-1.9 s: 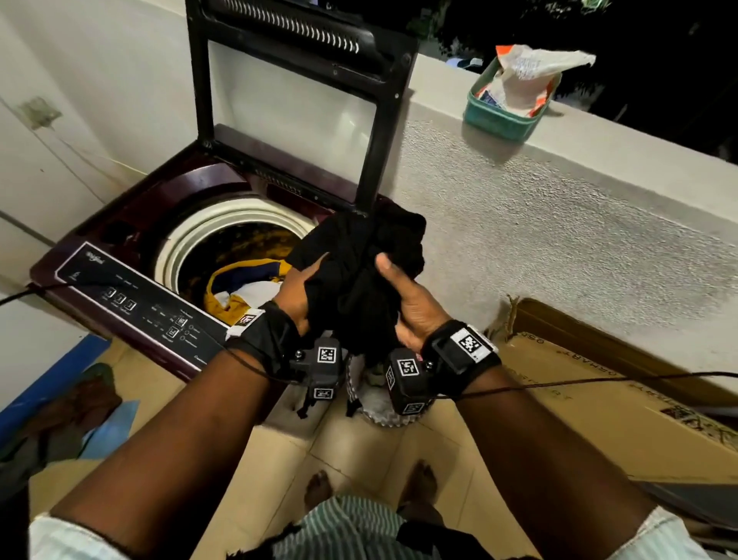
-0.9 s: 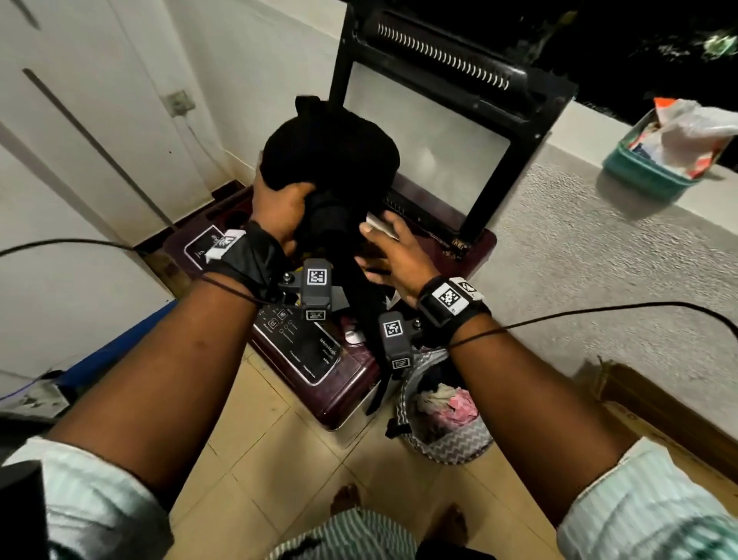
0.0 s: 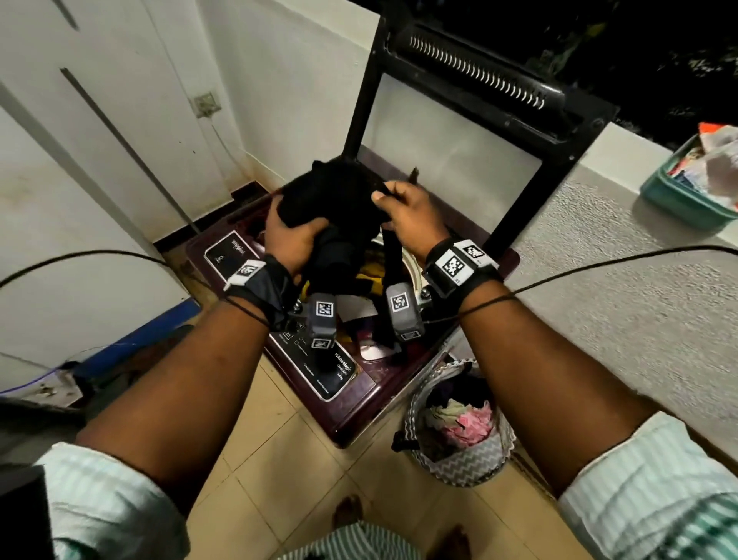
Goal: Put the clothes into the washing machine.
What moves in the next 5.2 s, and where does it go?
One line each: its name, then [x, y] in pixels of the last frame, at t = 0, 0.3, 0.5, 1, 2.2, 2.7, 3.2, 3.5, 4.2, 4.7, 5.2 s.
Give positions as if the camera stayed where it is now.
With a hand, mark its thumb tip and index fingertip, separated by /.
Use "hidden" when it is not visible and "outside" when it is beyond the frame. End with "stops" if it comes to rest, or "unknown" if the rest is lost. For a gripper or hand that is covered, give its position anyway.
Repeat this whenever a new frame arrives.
black garment: [334, 214] [343, 248] [331, 287] stops
pink patterned cloth: [470, 425] [470, 425] [470, 425] [470, 425] [457, 427] [469, 415] [507, 365] [445, 296] [365, 303] stops
left hand: [328, 225]/[306, 199] [341, 236]/[322, 227] [344, 235]/[333, 238] [462, 317]/[460, 315] [440, 421]/[441, 423] [463, 421]/[456, 421] [521, 394]/[514, 378] [484, 297]/[475, 296] [369, 299]/[375, 304] [483, 326]/[476, 334] [491, 398]/[491, 400]
right hand: [374, 196]/[374, 202] [356, 223]/[357, 215] [375, 249]/[386, 227] [494, 345]/[493, 333] [448, 433]/[455, 431] [483, 410]/[489, 403] [554, 349]/[545, 351] [507, 353]/[515, 334] [423, 301]/[420, 301] [516, 362]/[513, 360] [513, 415]/[513, 413]

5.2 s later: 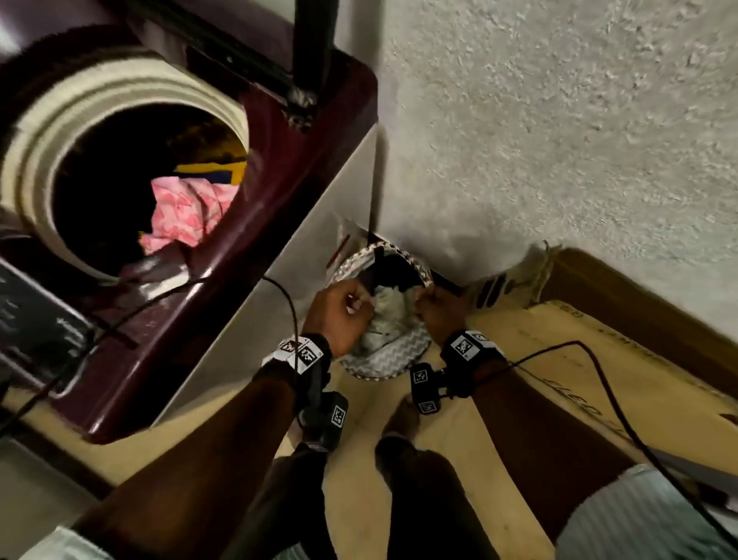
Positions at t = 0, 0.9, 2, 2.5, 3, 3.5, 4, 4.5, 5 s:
cream garment: [390, 309] [375, 306] [421, 324] [425, 313] [381, 312] [202, 240] [219, 293] [177, 287] [173, 242]
left hand: [367, 304]/[366, 307] [358, 317]/[357, 318] [433, 350]/[411, 301] [399, 301]/[410, 296] [373, 269]/[388, 247] [203, 176]/[247, 176] outside/[80, 196] [172, 306]/[124, 211] [48, 196]/[64, 184]
right hand: [417, 306]/[412, 306] [385, 312]/[391, 302] [435, 317]/[432, 313] [432, 356]/[479, 284] [411, 267]/[412, 234] [144, 136]/[172, 68] [227, 313]/[260, 248] [158, 168]/[148, 155] [163, 246]/[223, 185]

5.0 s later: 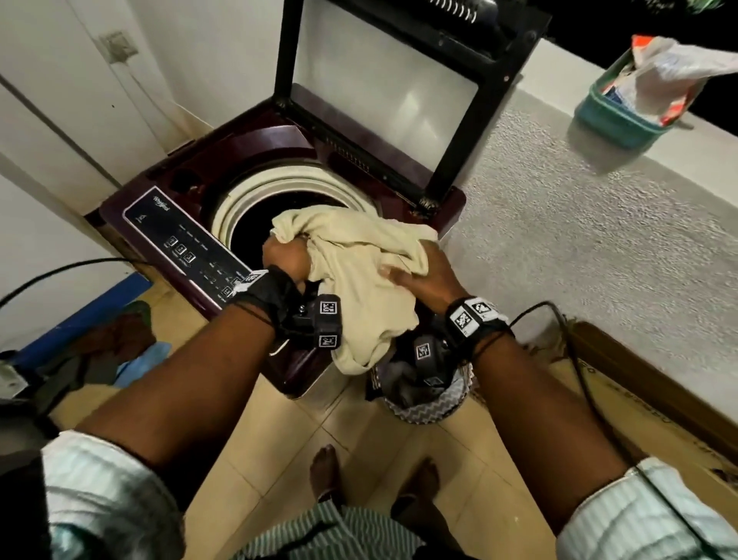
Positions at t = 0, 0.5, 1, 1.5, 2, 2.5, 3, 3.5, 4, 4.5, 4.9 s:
cream garment: [360, 271] [338, 264] [312, 222] [300, 242] [316, 215] [343, 233] [308, 209] [304, 231] [324, 244] [300, 238] [300, 238]
dark purple garment: hidden hidden hidden hidden [388, 313] [395, 302] [380, 250] [379, 267] [396, 257] [370, 212] [367, 230]
left hand: [307, 237]/[303, 233] [362, 305]/[321, 224] [279, 193]/[276, 199] [352, 286]/[337, 249] [314, 201]/[312, 218] [334, 231]/[312, 221] [347, 224]/[352, 224] [338, 245]/[331, 247] [304, 229]/[306, 232] [397, 252]/[377, 229] [341, 176]/[343, 188]
right hand: [381, 269]/[399, 244] [363, 221]/[365, 209] [391, 248]/[397, 253] [368, 248]/[372, 249] [368, 239]/[387, 223] [393, 280]/[399, 248] [369, 240]/[384, 207] [396, 295]/[404, 291] [423, 267]/[430, 265] [368, 178]/[377, 169] [394, 274]/[415, 259]

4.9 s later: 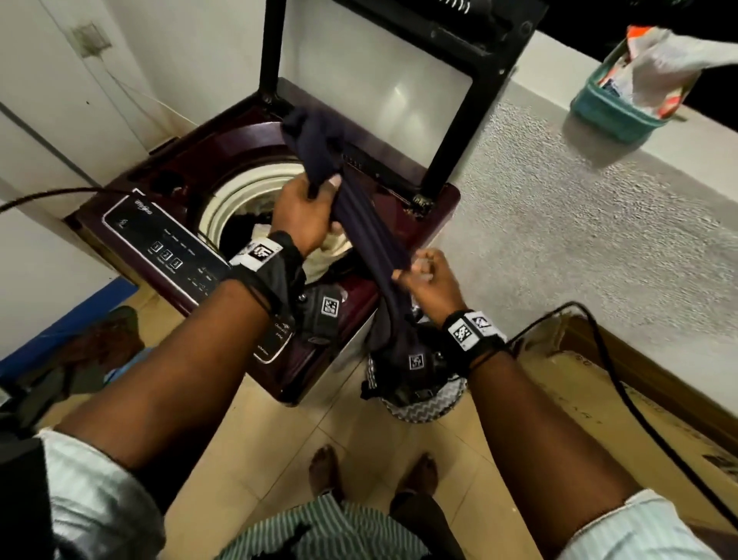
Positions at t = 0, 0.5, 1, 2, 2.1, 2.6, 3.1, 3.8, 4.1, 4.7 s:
dark purple garment: [363, 231] [368, 259] [354, 227] [341, 200] [336, 204] [330, 266] [318, 244] [298, 252] [282, 245] [282, 245]
left hand: [335, 176]/[336, 188] [336, 231]/[325, 241] [382, 237]/[372, 231] [301, 235]/[318, 215] [333, 223]/[333, 203] [299, 216]/[293, 234] [281, 213]/[268, 233] [292, 206]/[281, 214] [348, 220]/[344, 226] [465, 337]/[451, 343]
right hand: [391, 275]/[412, 259] [404, 279]/[406, 272] [376, 193]/[379, 186] [349, 169]/[353, 158] [332, 177]/[335, 169] [339, 276]/[362, 260] [325, 198]/[314, 208] [336, 233]/[343, 229] [384, 224]/[380, 222] [479, 339]/[476, 339]

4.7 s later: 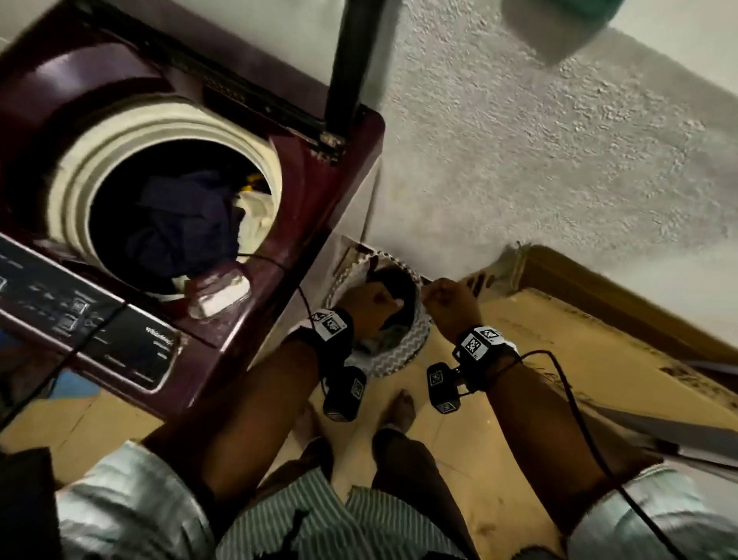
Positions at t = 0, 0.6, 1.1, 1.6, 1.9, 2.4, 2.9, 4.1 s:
light grey cloth: [381, 338] [381, 338] [354, 319] [376, 313] [385, 310] [415, 269] [381, 219] [139, 237]
left hand: [406, 304]/[390, 313] [365, 319]/[365, 321] [361, 329]/[362, 331] [372, 328]/[363, 329] [387, 349]/[366, 327] [391, 269]/[396, 256] [318, 170]/[360, 170] [159, 211]/[146, 207]
right hand: [427, 297]/[422, 298] [390, 324]/[389, 322] [357, 321]/[356, 307] [379, 316]/[380, 303] [399, 308]/[395, 291] [490, 261]/[459, 238] [417, 259]/[368, 274] [227, 179]/[235, 185]

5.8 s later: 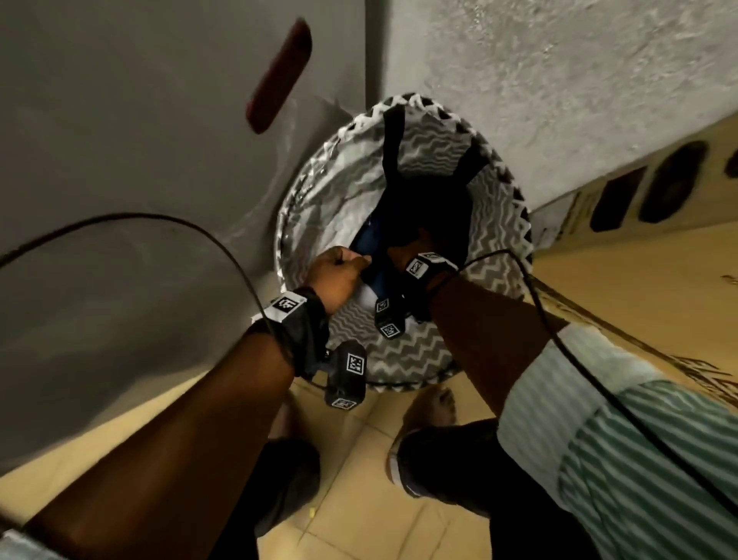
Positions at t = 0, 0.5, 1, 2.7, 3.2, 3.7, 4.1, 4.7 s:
blue and navy clothes bundle: [392, 237] [390, 267] [403, 237] hidden hidden hidden hidden hidden
left hand: [368, 258]/[360, 265] [380, 248]/[377, 260] [371, 237]/[358, 253] unknown
right hand: [393, 240]/[399, 230] [396, 264]/[405, 250] [414, 240]/[419, 218] unknown

